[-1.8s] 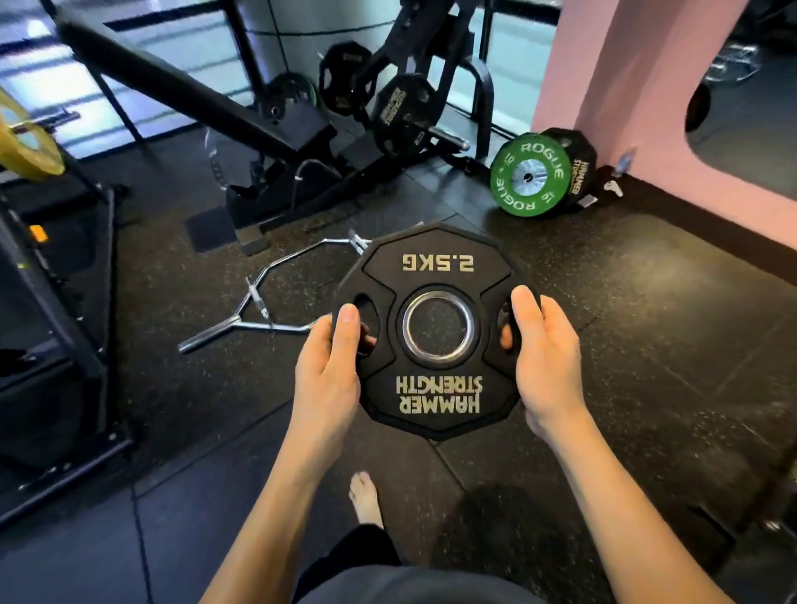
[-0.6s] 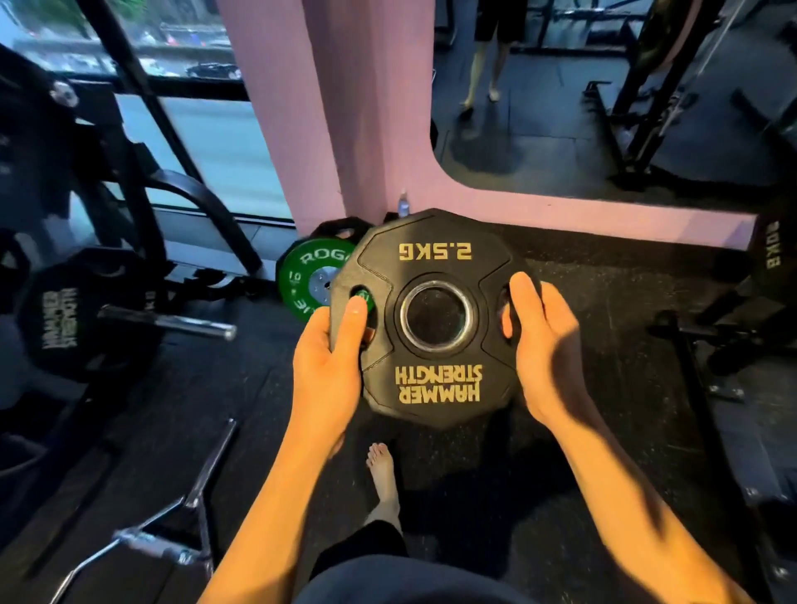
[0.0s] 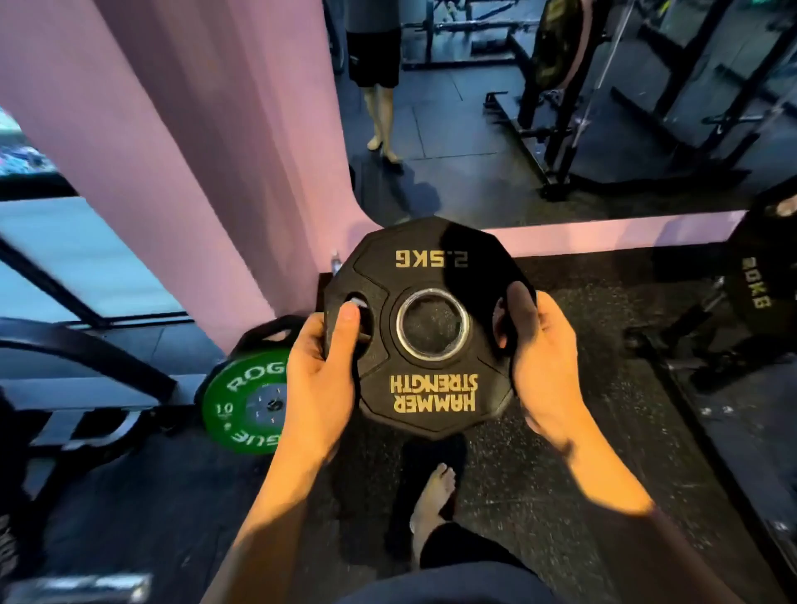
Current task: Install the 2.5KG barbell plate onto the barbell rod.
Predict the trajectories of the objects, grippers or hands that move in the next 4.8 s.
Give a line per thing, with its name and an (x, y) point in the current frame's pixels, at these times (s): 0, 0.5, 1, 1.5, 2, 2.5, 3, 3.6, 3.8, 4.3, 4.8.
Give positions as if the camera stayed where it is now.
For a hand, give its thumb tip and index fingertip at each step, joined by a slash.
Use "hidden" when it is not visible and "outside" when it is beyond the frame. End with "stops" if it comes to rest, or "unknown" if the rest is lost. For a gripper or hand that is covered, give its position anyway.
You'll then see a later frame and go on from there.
black 2.5KG weight plate: (432, 326) (504, 163) (625, 97) outside outside outside hidden outside outside hidden hidden
left hand: (355, 300)/(369, 310) (448, 133)/(453, 160) (594, 54)/(600, 87) outside outside outside outside outside outside outside (705, 251)/(691, 253)
right hand: (515, 276)/(500, 309) (568, 149)/(557, 168) (702, 84)/(684, 92) outside outside unknown

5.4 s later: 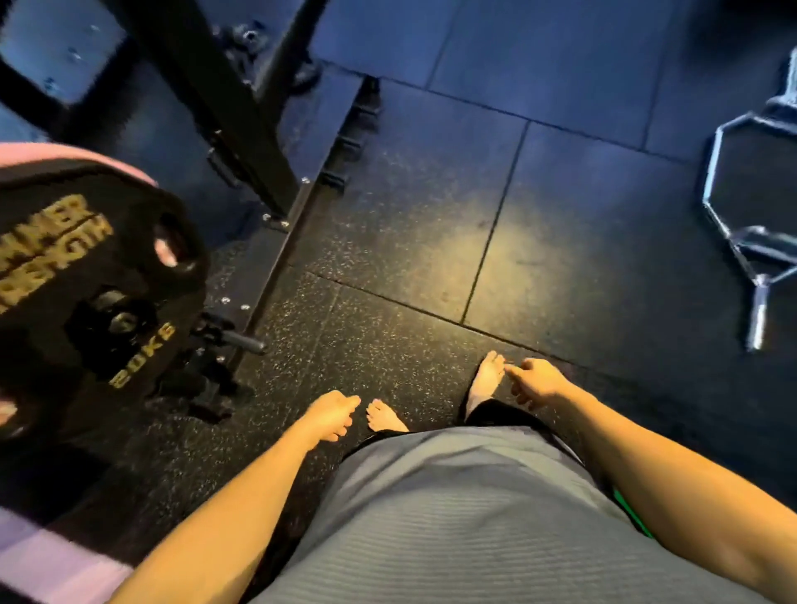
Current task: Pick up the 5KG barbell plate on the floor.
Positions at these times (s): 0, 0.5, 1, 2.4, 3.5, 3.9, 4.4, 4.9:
left hand: (361, 395)/(357, 411) (508, 294)/(501, 306) (585, 166)/(576, 176) outside outside outside outside (310, 64)/(320, 66)
right hand: (509, 366)/(519, 387) (667, 347)/(683, 363) (722, 222)/(733, 231) outside outside outside outside (271, 73)/(268, 78)

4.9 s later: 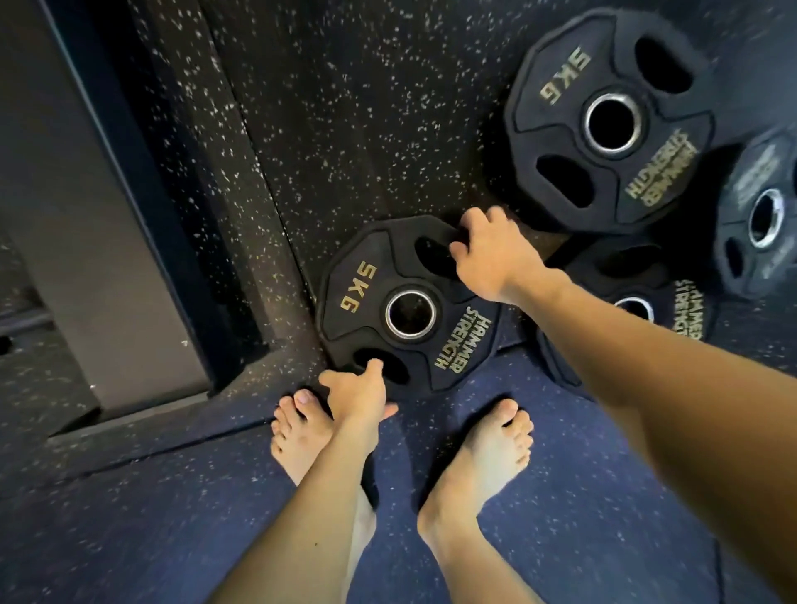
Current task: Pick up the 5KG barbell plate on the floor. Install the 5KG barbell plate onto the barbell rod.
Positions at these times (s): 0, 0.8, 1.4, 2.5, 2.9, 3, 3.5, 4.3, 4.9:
black 5KG weight plate: (410, 311) (413, 328) hidden hidden hidden hidden hidden hidden hidden
left hand: (377, 359)/(349, 372) (332, 353)/(319, 340) unknown
right hand: (454, 243)/(468, 228) (489, 309)/(499, 323) unknown

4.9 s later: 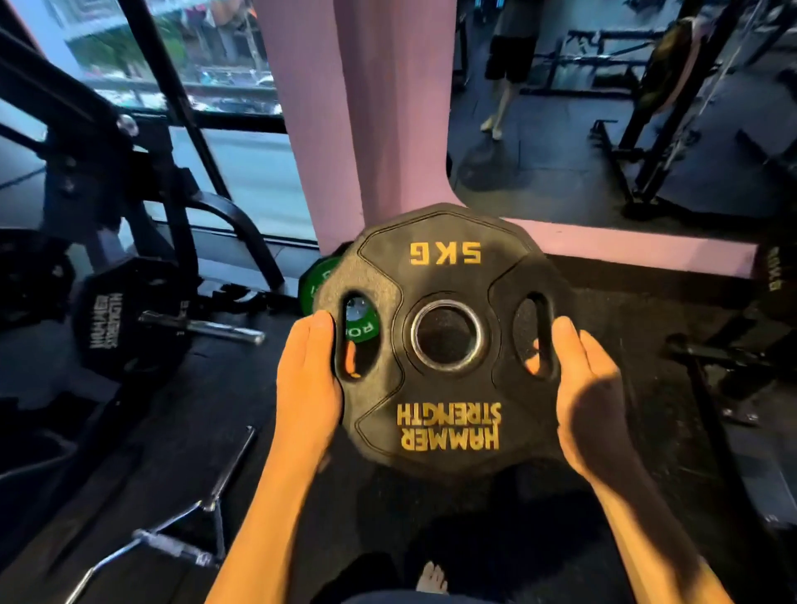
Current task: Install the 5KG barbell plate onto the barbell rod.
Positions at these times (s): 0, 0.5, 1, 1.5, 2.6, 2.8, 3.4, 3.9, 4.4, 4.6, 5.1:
black 5KG weight plate: (445, 338) (429, 165) (501, 114) (615, 99) outside outside outside outside outside outside outside
left hand: (330, 313)/(338, 337) (363, 128)/(377, 135) (461, 70)/(462, 85) (582, 42)/(582, 62) outside outside outside outside outside outside (728, 210)/(717, 213)
right hand: (548, 314)/(523, 335) (480, 145)/(472, 166) (542, 88)/(532, 105) (643, 76)/(631, 91) outside outside outside outside outside outside (794, 251)/(768, 254)

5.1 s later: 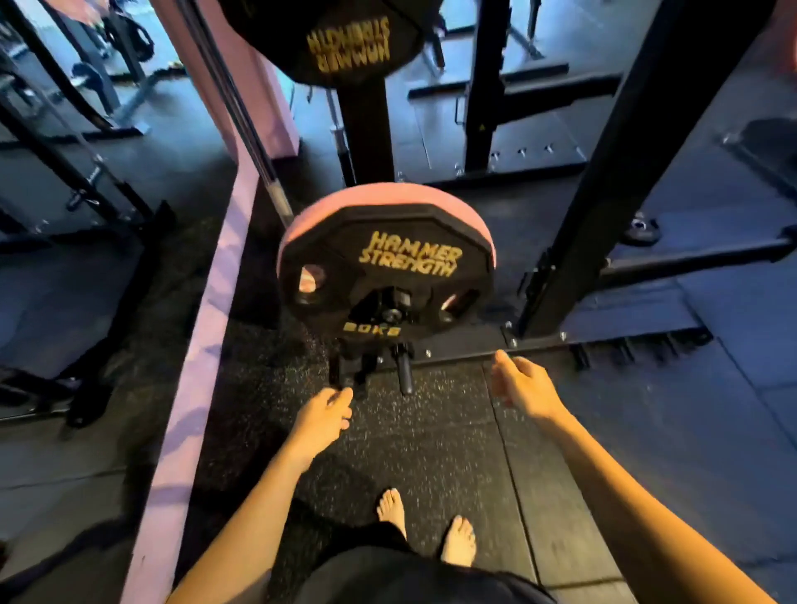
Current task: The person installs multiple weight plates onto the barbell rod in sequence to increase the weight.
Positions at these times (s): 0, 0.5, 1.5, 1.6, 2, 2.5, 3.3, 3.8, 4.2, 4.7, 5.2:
left hand: (347, 394)/(347, 408) (375, 559)/(362, 569) outside outside outside outside outside outside outside outside (694, 158)/(701, 162)
right hand: (495, 355)/(493, 380) outside outside outside outside outside outside outside outside outside (718, 134)/(724, 136)

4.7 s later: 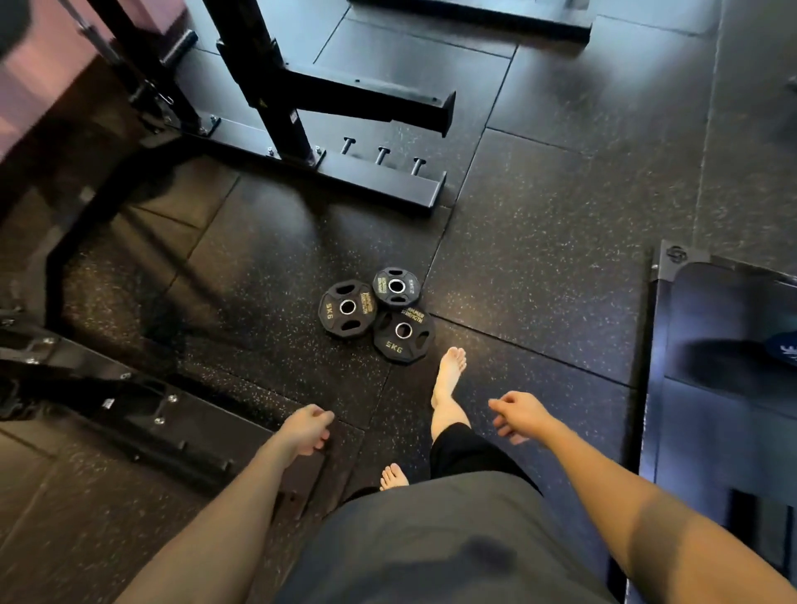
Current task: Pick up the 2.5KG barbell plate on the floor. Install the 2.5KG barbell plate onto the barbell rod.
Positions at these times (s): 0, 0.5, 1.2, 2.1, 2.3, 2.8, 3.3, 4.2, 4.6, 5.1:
black 2.5KG weight plate: (396, 286) (396, 286) (396, 286) (391, 220) (386, 173) (336, 72) (286, 178) hidden hidden hidden
left hand: (330, 408)/(329, 419) (361, 307)/(362, 319) (385, 270)/(379, 276) (365, 218)/(371, 219) (358, 164)/(363, 168) (279, 70)/(292, 80) (209, 278)/(243, 252) unknown
right hand: (490, 394)/(494, 407) (455, 283)/(455, 293) (397, 302)/(394, 309) (418, 225)/(415, 222) (419, 173)/(418, 173) (380, 32)/(383, 43) (268, 93)/(266, 104) unknown

